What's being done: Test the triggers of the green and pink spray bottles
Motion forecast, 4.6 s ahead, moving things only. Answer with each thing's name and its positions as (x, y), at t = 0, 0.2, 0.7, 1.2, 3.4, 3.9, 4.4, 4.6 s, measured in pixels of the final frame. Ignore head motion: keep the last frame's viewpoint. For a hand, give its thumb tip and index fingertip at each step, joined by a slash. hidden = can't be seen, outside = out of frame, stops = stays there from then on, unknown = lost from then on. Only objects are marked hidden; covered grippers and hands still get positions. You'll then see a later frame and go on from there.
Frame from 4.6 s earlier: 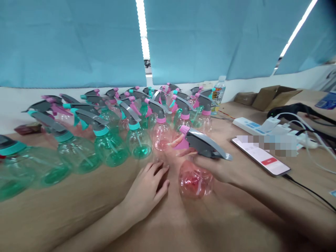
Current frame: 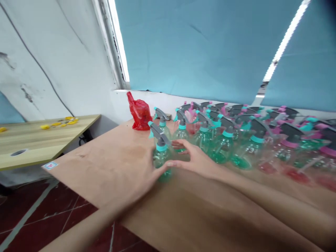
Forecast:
green spray bottle: (162, 158) (206, 173) (316, 195) outside outside outside outside outside
left hand: (170, 158)/(163, 144) (217, 179)/(203, 152) (301, 228)/(289, 179) (264, 203)/(271, 179) (259, 197)/(259, 180) stops
right hand: (169, 165)/(170, 143) (197, 157)/(197, 141) (312, 167)/(309, 163) (331, 163)/outside (317, 164)/outside (333, 162)/outside (320, 162)/(330, 177) (317, 163)/(319, 174)

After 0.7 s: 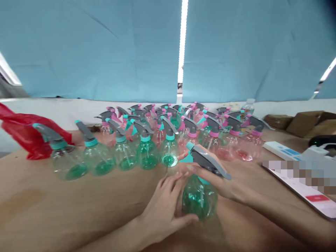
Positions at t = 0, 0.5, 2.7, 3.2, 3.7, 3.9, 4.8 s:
green spray bottle: (200, 189) (209, 176) (207, 177) stops
left hand: (199, 223)/(191, 176) (183, 206)/(186, 178) (180, 200)/(181, 180) stops
right hand: (191, 167)/(189, 163) (199, 159)/(213, 161) (196, 161)/(206, 166) (201, 158)/(212, 164) (196, 160)/(205, 169) (196, 160)/(200, 168) (196, 159)/(208, 167)

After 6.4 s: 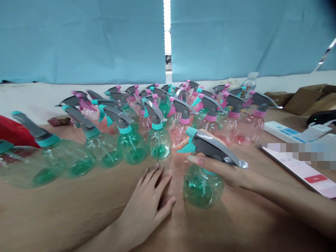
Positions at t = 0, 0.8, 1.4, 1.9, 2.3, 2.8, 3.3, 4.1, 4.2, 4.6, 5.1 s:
right hand: (189, 160)/(201, 168) (190, 163)/(184, 149) (188, 162)/(185, 160) (188, 160)/(179, 152) (189, 156)/(194, 166) (190, 158)/(189, 162) (188, 159)/(194, 170) (189, 159)/(200, 169) (189, 159)/(201, 168) (190, 156)/(196, 160) (190, 158)/(195, 164)

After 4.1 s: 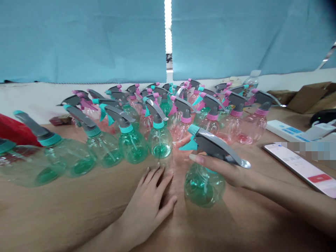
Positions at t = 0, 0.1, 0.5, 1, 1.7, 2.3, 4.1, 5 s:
green spray bottle: (205, 178) (205, 178) (206, 178) (206, 179) (165, 195) (43, 250) (7, 174) (7, 174)
green spray bottle: (27, 162) (27, 162) (27, 162) (27, 162) (27, 162) (27, 162) outside (193, 192)
left hand: (173, 196)/(174, 175) (173, 196)/(174, 175) (173, 196)/(174, 174) (172, 196)/(175, 175) (165, 223)/(157, 180) outside unknown
right hand: (190, 158)/(202, 168) (190, 158)/(203, 167) (192, 155)/(198, 159) (192, 157)/(197, 163) (132, 186)/(127, 169) unknown

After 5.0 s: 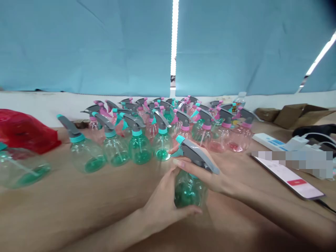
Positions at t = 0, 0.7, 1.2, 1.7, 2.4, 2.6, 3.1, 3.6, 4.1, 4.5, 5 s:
green spray bottle: (190, 183) (194, 176) (197, 174) stops
left hand: (203, 215)/(187, 162) (184, 201)/(183, 172) (180, 197)/(180, 170) (177, 194)/(178, 171) stops
right hand: (175, 165)/(176, 157) (184, 152)/(187, 153) (185, 155)/(186, 155) (183, 155)/(181, 156) (183, 156)/(174, 143) (183, 156)/(174, 142) (182, 156)/(173, 144) (182, 155)/(181, 151) (185, 153)/(192, 157) (183, 153)/(180, 147) (183, 154)/(179, 147)

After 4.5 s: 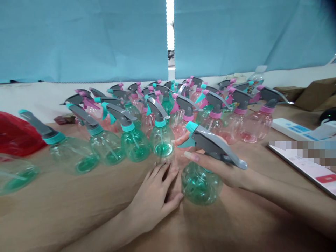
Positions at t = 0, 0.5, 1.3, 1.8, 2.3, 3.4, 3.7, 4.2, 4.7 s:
right hand: (185, 156)/(180, 145) (185, 157)/(180, 145) (186, 156)/(178, 147) (186, 157)/(195, 157) (187, 156)/(182, 146) (185, 158)/(181, 145) stops

